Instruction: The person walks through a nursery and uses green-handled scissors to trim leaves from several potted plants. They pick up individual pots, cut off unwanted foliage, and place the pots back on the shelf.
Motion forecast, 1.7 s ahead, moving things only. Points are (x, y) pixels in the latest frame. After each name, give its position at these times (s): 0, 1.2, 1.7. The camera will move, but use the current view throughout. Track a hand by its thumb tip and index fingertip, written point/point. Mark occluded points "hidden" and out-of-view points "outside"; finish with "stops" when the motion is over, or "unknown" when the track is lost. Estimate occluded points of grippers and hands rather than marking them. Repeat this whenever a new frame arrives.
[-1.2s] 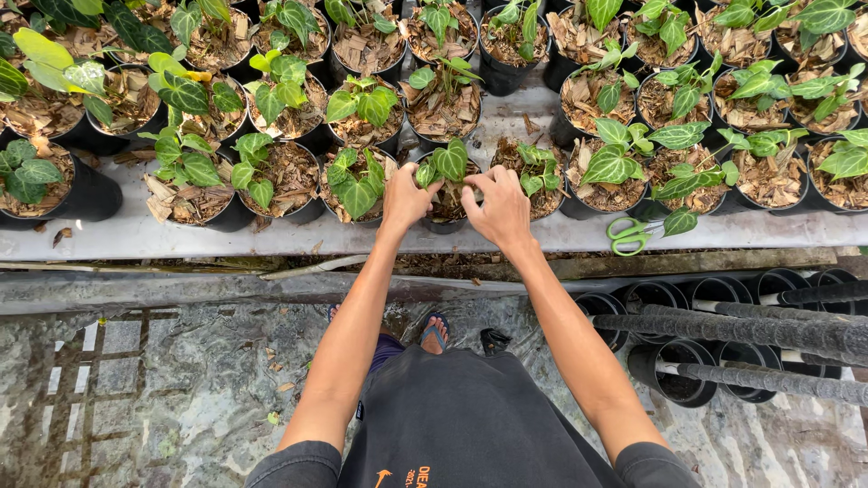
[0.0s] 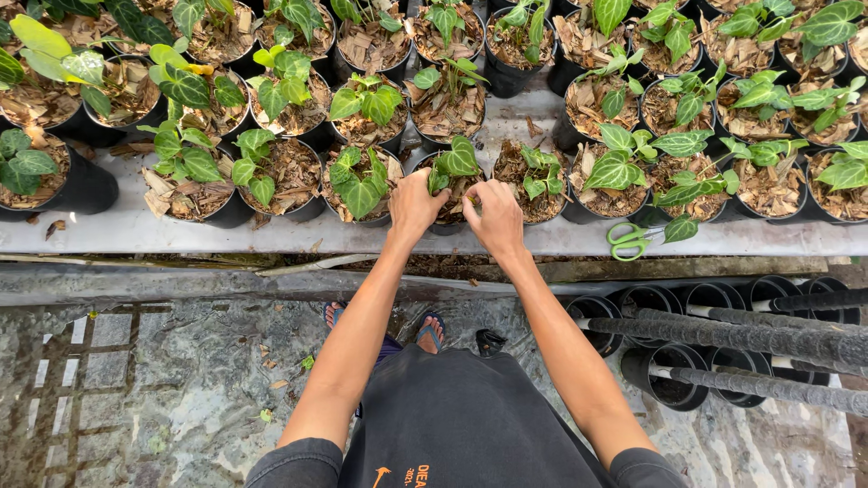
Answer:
left hand: (448, 192)/(436, 177) (434, 208)/(423, 207) (444, 215)/(422, 216)
right hand: (466, 200)/(473, 196) (456, 222)/(459, 200) (466, 217)/(476, 185)

